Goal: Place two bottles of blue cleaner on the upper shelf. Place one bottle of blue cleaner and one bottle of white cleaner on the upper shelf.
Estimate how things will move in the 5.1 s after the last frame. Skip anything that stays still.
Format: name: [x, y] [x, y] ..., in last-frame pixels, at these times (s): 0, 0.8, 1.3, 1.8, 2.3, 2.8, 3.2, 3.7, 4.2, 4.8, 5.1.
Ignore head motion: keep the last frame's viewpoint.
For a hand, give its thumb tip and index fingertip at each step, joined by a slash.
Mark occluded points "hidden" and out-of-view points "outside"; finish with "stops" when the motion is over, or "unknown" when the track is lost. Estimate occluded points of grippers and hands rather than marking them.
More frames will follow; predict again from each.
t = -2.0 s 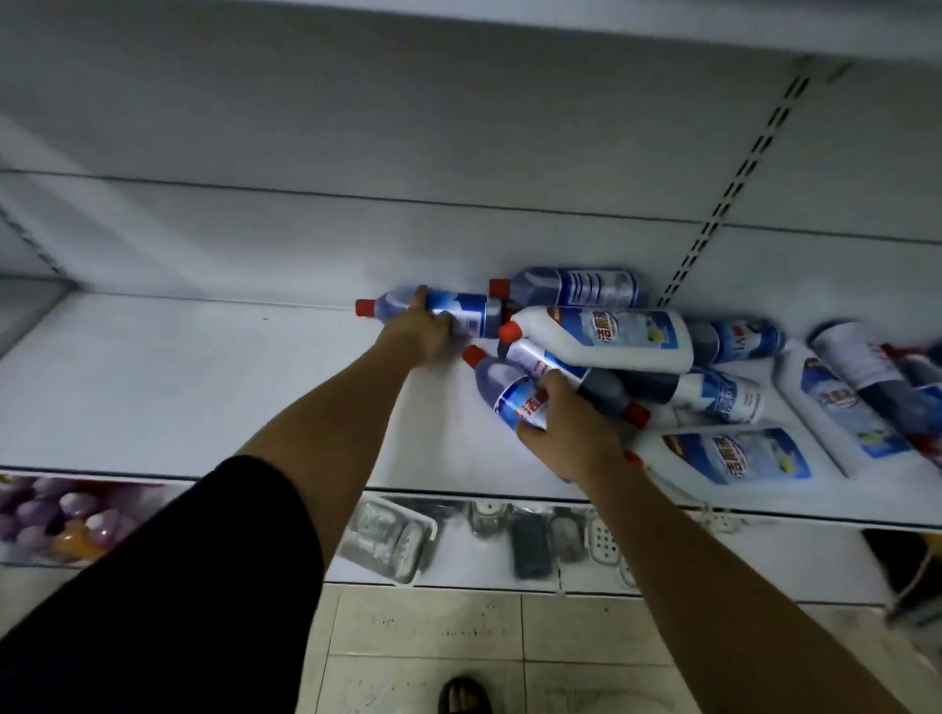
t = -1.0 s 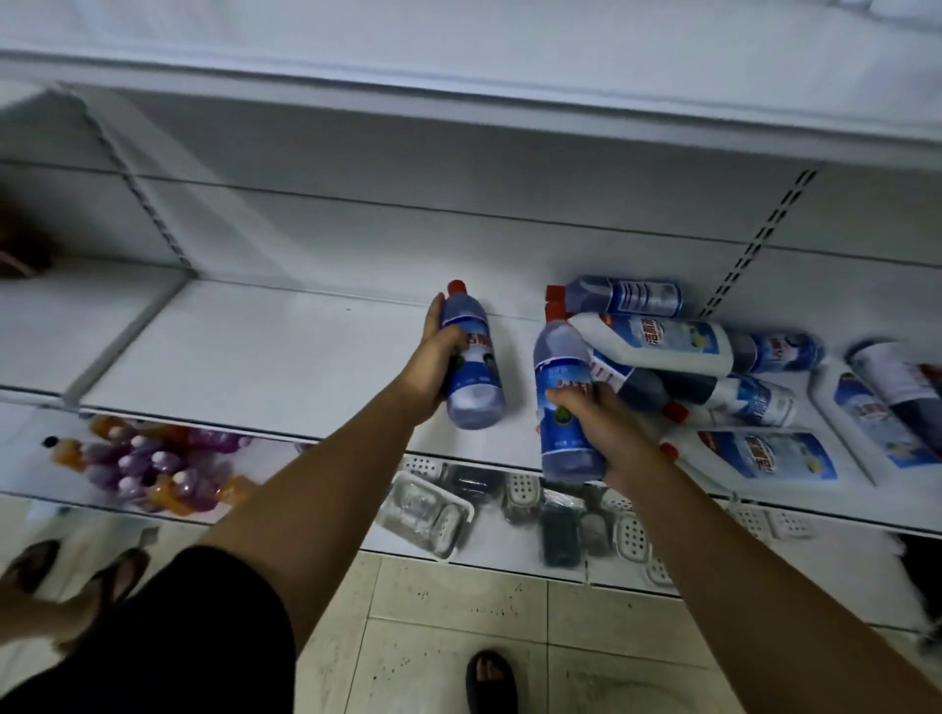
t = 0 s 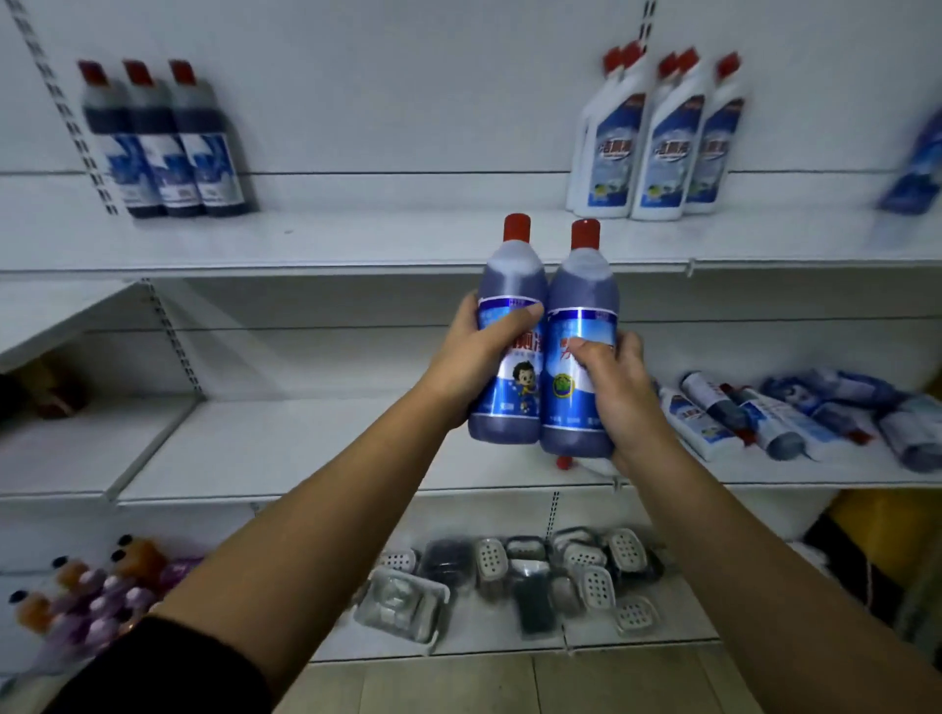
blue cleaner bottle with blue label: [509, 336] outside outside outside outside outside outside stops
blue cleaner bottle with blue label: [580, 345] outside outside outside outside outside stops
left hand: [539, 315]/[512, 305] outside outside outside outside outside outside outside [904, 246]/[863, 237] [639, 362]/[610, 346] [568, 388]/[546, 374]
right hand: [570, 341]/[589, 333] outside outside outside outside outside outside outside [923, 236]/[898, 241] [695, 350]/[680, 352] [618, 382]/[605, 378]

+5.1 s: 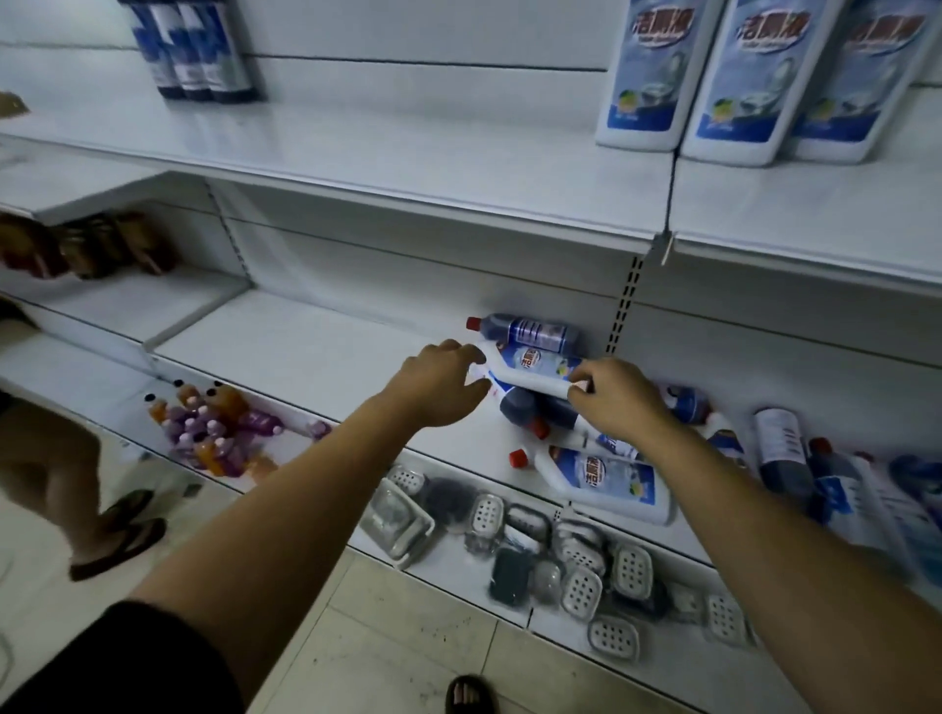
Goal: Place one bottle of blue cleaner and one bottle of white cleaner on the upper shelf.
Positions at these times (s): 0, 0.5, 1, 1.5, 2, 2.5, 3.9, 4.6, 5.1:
dark blue cleaner bottle with white label: [518, 405] [518, 405] [513, 403] [510, 393] [464, 370] [464, 384] [682, 19] [743, 57] [743, 50]
white angled-neck cleaner bottle: [533, 365] [522, 360] [557, 379] [573, 384] [529, 403] [493, 402] outside [926, 8] [910, 11]
left hand: [489, 377]/[482, 353] [477, 385]/[480, 365] [499, 406]/[520, 375] [502, 399]/[505, 366] [454, 356]/[457, 359] [457, 367]/[471, 386] outside [777, 41]/[757, 7] [774, 42]/[754, 9]
right hand: [573, 389]/[569, 379] [532, 379]/[564, 351] [562, 418]/[599, 384] [549, 404]/[593, 408] [507, 422]/[540, 426] [484, 419]/[512, 414] [781, 67]/[866, 42] [842, 86]/[915, 55] [828, 129]/[900, 94]

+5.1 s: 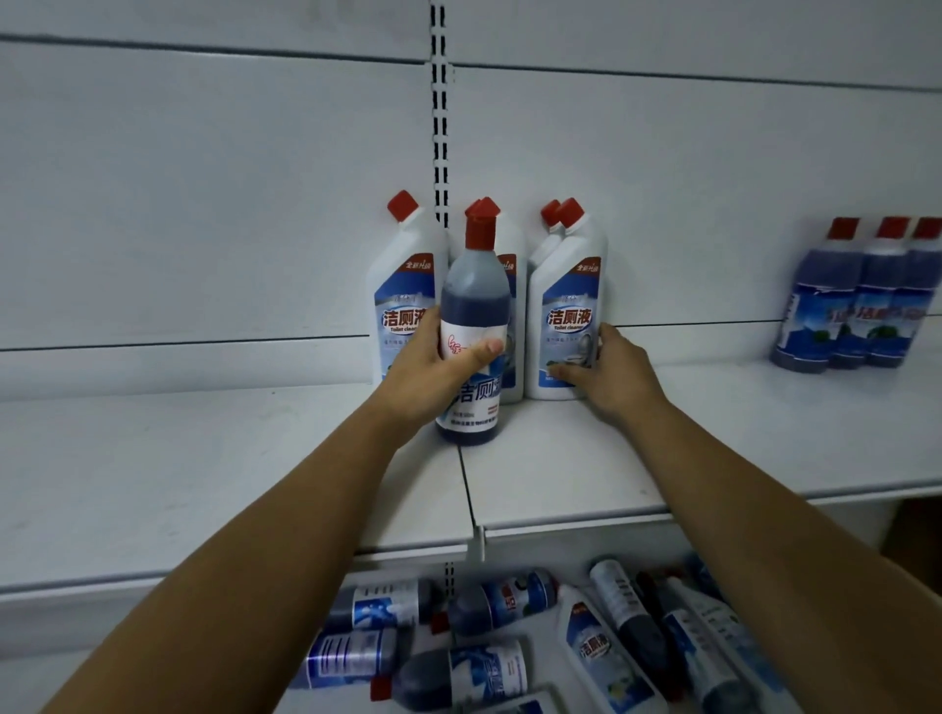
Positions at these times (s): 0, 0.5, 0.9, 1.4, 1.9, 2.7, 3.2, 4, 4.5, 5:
dark blue cleaner bottle with white label: [474, 331] [470, 332] [445, 330] [308, 333] outside outside outside outside outside outside
left hand: [496, 340]/[472, 312] [495, 340]/[472, 311] [489, 353]/[457, 316] [286, 385]/[241, 350] outside outside outside outside outside outside
right hand: [550, 372]/[579, 343] [553, 382]/[580, 381] [576, 428]/[582, 412] [380, 473]/[388, 442] outside outside outside outside outside outside

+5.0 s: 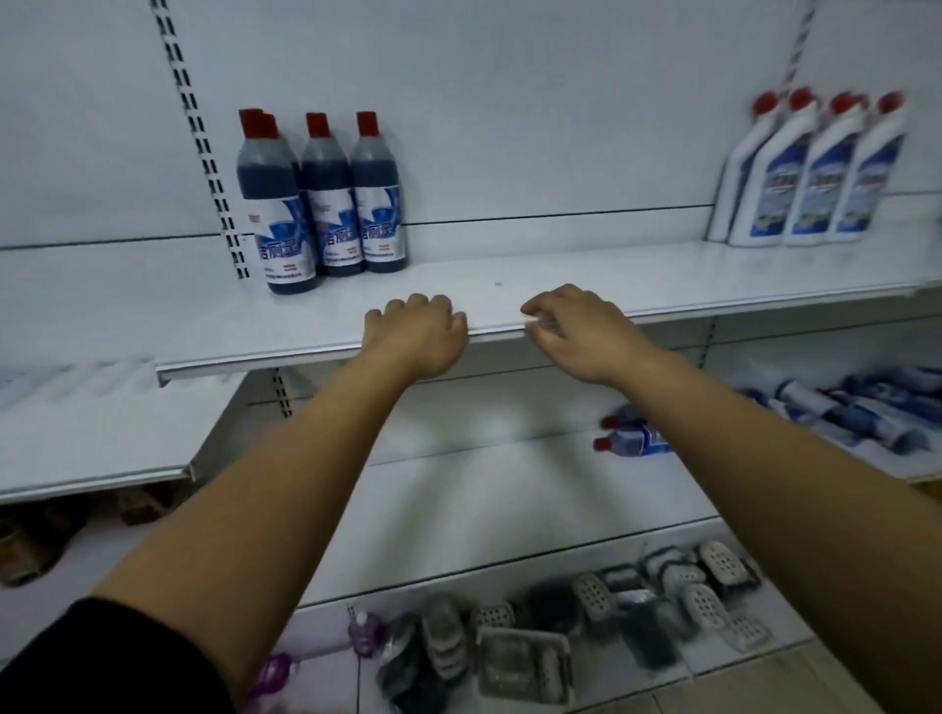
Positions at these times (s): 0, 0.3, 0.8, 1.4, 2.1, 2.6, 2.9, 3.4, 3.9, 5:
blue cleaner bottle with blue label: [636, 440] [636, 440] [636, 440] [639, 442] [614, 455] [615, 438] [669, 425] [718, 422] [840, 442] [857, 213]
white angled-neck cleaner bottle: [763, 475] [763, 475] [763, 475] [765, 484] [766, 492] [762, 463] [754, 435] [821, 423] outside outside
left hand: [454, 313]/[439, 314] [589, 335]/[551, 316] [769, 454]/[735, 433] [674, 437]/[658, 432] [655, 421]/[617, 431] [647, 414]/[630, 422] [690, 398]/[677, 384] [793, 387]/[737, 372] outside outside
right hand: [529, 321]/[524, 305] [707, 375]/[695, 340] outside/[927, 465] [820, 485]/[801, 455] [796, 496]/[769, 460] [771, 466]/[775, 433] [763, 420]/[756, 418] [836, 398]/[827, 399] outside outside

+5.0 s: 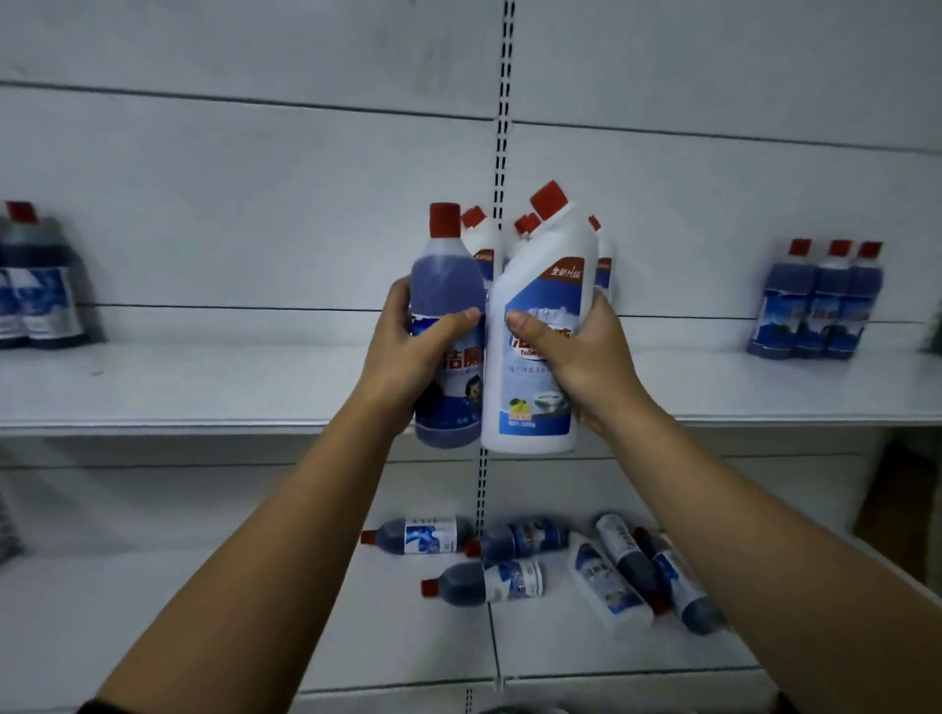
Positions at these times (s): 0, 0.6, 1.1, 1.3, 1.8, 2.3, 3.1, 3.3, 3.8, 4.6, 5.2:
blue cleaner bottle with blue label: [447, 331] [426, 307] [420, 303] [418, 303] [420, 304] [451, 309] [677, 301] [732, 304] [809, 309] stops
white angled-neck cleaner bottle: [537, 327] [492, 297] [478, 289] stops
left hand: [474, 308]/[444, 279] [448, 297]/[429, 275] [433, 297]/[419, 282] [432, 296]/[418, 282] [433, 299]/[420, 286] [474, 305]/[445, 289] [708, 292]/[681, 281] [767, 296]/[729, 287] [842, 300]/[799, 282] [826, 301]/[779, 277] [804, 374]/[763, 365]
right hand: [510, 316]/[538, 296] [469, 322]/[495, 282] [468, 319]/[494, 285] [471, 332]/[493, 297] [472, 336]/[488, 337] [532, 381]/[529, 375] [723, 379]/[710, 379] [787, 380]/[773, 379] [864, 368]/[845, 366] [867, 368]/[845, 362] [869, 372]/[853, 366]

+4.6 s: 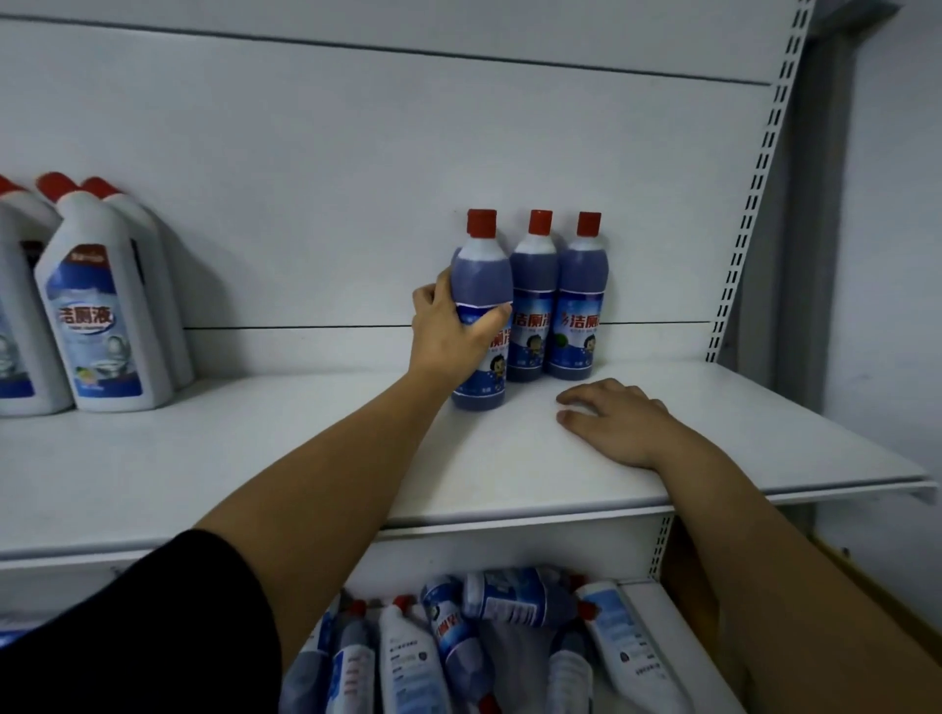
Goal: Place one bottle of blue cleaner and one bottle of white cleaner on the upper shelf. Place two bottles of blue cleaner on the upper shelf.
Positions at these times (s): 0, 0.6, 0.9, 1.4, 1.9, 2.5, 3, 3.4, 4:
dark blue cleaner bottle with white label: [85, 625] [85, 625] [85, 625] [85, 625] [85, 625] [68, 627] [71, 638] [55, 686] outside
dark blue cleaner bottle with white label: [87, 712] [87, 712] [87, 712] [87, 712] [87, 712] outside outside [144, 701] outside
left hand: [505, 306]/[458, 269] [439, 425]/[423, 404] [320, 462]/[325, 435] outside outside outside [38, 619]/[20, 625] outside outside
right hand: [559, 408]/[555, 393] [563, 413]/[568, 399] [476, 438]/[488, 421] [70, 564]/[121, 504] outside outside/[78, 679] outside outside outside

